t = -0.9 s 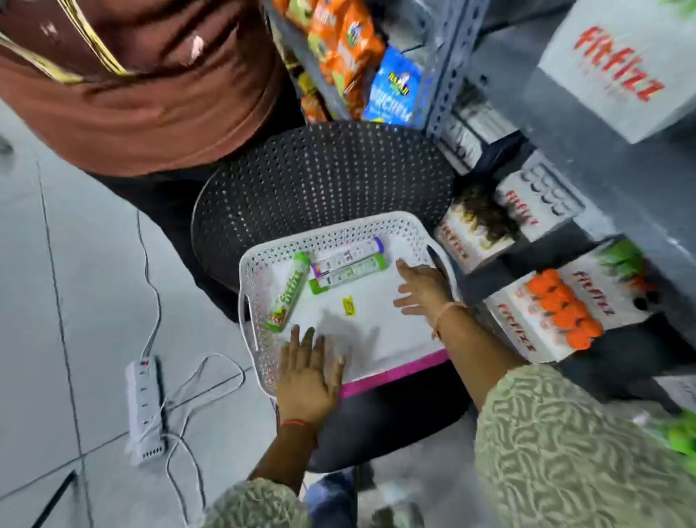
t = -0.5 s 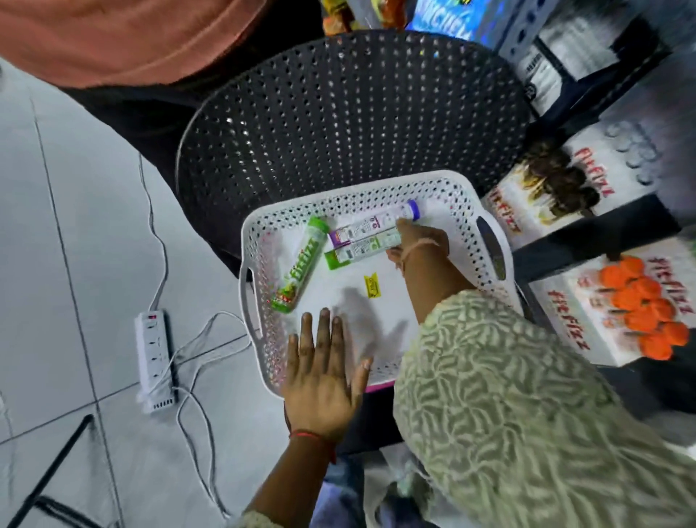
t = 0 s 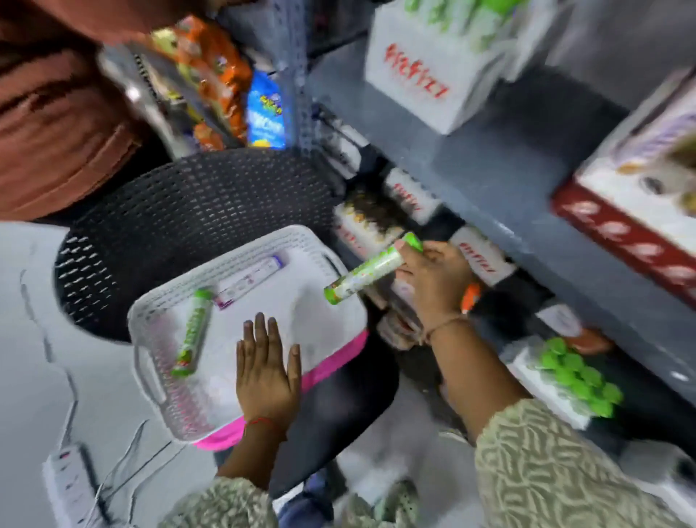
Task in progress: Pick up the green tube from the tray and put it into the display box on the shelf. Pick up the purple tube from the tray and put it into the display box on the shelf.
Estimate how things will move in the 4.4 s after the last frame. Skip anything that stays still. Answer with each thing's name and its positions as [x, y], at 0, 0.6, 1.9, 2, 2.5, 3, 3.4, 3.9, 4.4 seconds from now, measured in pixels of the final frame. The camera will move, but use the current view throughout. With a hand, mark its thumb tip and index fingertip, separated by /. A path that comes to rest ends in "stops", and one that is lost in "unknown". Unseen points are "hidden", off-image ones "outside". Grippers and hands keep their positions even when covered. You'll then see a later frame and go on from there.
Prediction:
green fitfizz tube: [373, 268] outside outside stops
purple fitfizz tube: [250, 281] [250, 281] [250, 281] [250, 281] [250, 281] [269, 279] [552, 284] outside outside
left hand: [295, 338]/[275, 325] outside/[638, 293] [499, 326]/[470, 279] [408, 337]/[380, 299] [239, 383]/[219, 369] [238, 385]/[216, 370] [420, 320]/[398, 286] outside/[668, 291] outside/[673, 288]
right hand: [396, 244]/[406, 249] outside [659, 265]/[663, 239] [496, 275]/[492, 256] [261, 275]/[270, 282] [278, 263]/[290, 263] [563, 256]/[603, 248] outside outside

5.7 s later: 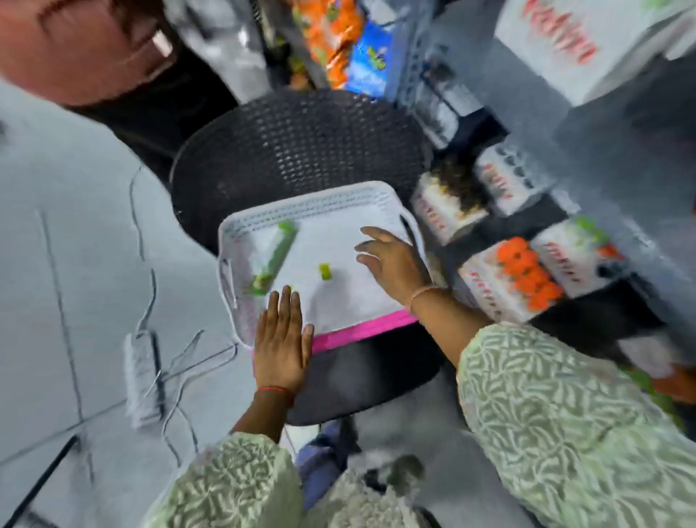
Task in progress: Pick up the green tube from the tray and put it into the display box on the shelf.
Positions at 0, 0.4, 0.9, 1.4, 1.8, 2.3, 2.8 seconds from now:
green fitfizz tube: [273, 258] [273, 260] [416, 227] outside outside outside outside
left hand: [310, 321]/[295, 298] [283, 327]/[270, 301] [326, 295]/[316, 280] outside outside outside outside
right hand: [363, 259]/[360, 253] [262, 235]/[283, 241] [417, 202]/[436, 200] outside outside outside outside

